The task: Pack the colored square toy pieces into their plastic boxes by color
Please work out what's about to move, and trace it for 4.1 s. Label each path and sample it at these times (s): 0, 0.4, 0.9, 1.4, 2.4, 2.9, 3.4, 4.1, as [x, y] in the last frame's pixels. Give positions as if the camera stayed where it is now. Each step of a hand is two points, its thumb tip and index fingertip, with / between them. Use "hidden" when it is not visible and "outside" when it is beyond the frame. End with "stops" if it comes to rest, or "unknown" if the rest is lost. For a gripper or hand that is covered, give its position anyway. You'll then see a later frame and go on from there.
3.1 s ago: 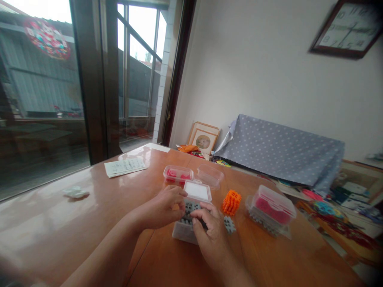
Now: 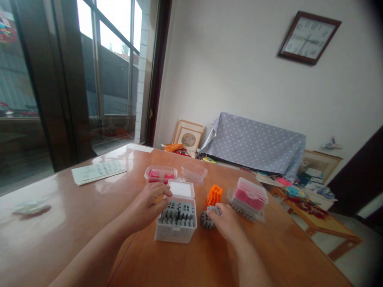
gray square toy piece: [213, 210] [192, 209] [180, 207] [174, 212] hidden hidden hidden hidden
left hand: [169, 199]/[171, 199] [181, 210]/[181, 209] [165, 202]/[167, 204] [157, 211]/[164, 211] [158, 212]/[163, 214] [159, 204]/[166, 202] [166, 208]/[168, 202] [165, 210]/[169, 207]
right hand: [209, 210]/[213, 213] [190, 215]/[197, 194] [190, 213]/[194, 198] [183, 224]/[180, 208] [209, 206]/[203, 203] [206, 223]/[209, 216] [210, 222]/[213, 215] [219, 207]/[219, 213]

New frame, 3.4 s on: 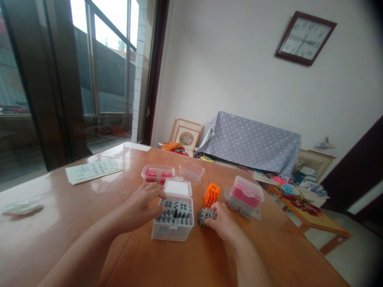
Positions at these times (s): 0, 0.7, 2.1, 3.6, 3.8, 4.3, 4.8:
gray square toy piece: [208, 214] [207, 211] [181, 210] hidden hidden hidden hidden
gray square toy piece: hidden [203, 221] hidden [202, 220] [201, 221] [201, 220] [196, 203]
left hand: [163, 207]/[165, 201] [162, 209]/[166, 206] [167, 212]/[175, 210] [169, 210]/[175, 205] [170, 210]/[176, 203] [170, 207]/[175, 201] [176, 201]/[179, 195]
right hand: [207, 220]/[210, 213] [216, 206]/[216, 211] [191, 214]/[187, 216] [199, 231]/[205, 223] [200, 231]/[205, 223] [205, 225]/[207, 225] [200, 209]/[201, 209]

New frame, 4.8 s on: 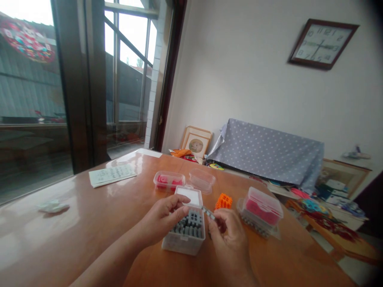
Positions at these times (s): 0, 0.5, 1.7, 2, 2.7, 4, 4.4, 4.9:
gray square toy piece: [208, 214] [192, 212] [193, 218] [194, 219] [194, 222] hidden hidden hidden
gray square toy piece: hidden hidden hidden hidden hidden [216, 232] [218, 217] [199, 211]
left hand: [188, 210]/[190, 204] [188, 208]/[185, 206] [181, 219]/[187, 218] [182, 222]/[188, 221] [183, 225]/[190, 231] [177, 205]/[181, 208] [173, 198]/[175, 200] [172, 196]/[173, 200]
right hand: [212, 220]/[213, 220] [200, 227]/[194, 221] [203, 220]/[200, 216] [205, 223]/[201, 223] [207, 228]/[199, 228] [216, 239]/[218, 233] [217, 223]/[217, 215] [199, 218]/[200, 209]

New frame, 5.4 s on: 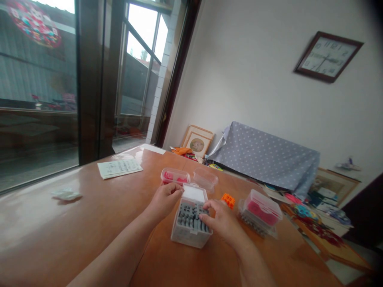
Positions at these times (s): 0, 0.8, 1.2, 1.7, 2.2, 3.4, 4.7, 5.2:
left hand: [183, 191]/[182, 197] [183, 193]/[182, 197] [184, 194]/[184, 195] [185, 187]/[185, 191] [185, 187]/[185, 191] [180, 181]/[191, 186] [191, 213]/[191, 201] [191, 211]/[193, 200]
right hand: [202, 216]/[204, 212] [205, 211]/[202, 215] [208, 210]/[204, 217] [223, 205]/[215, 206] [219, 206]/[218, 199] [228, 203]/[208, 204] [211, 217]/[209, 203] [214, 216]/[210, 202]

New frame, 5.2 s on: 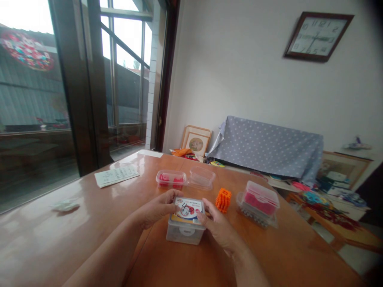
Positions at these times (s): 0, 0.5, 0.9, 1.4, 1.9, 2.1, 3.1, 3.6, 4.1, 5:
clear plastic box with hinged picture lid: [187, 221] [187, 220] [186, 220] [185, 220] [186, 220] [186, 220] [186, 220] [187, 219] [187, 219] [238, 191]
left hand: [181, 209]/[183, 198] [183, 209]/[184, 200] [183, 211]/[184, 201] [183, 212]/[184, 201] [184, 210]/[184, 201] [182, 208]/[184, 198] [180, 232]/[186, 200] [178, 236]/[184, 194] [174, 235]/[184, 195] [188, 215]/[185, 183]

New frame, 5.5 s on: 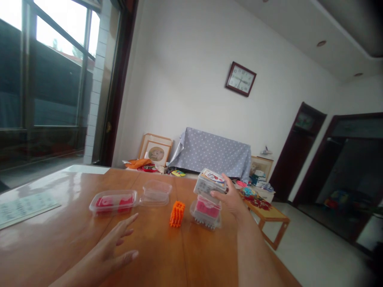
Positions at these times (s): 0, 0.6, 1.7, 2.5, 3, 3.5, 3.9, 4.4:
left hand: [134, 249]/[136, 216] [133, 241]/[135, 217] [134, 253]/[136, 224] [135, 263]/[140, 250] [147, 224]/[148, 211] [146, 224]/[147, 206] [149, 217]/[152, 205] [155, 202]/[161, 192]
right hand: [213, 192]/[222, 175] [216, 193]/[226, 178] [214, 204]/[211, 203] [157, 250]/[157, 256] [158, 251]/[156, 255] [157, 250]/[156, 255] [157, 249]/[156, 252] [158, 249]/[155, 251]

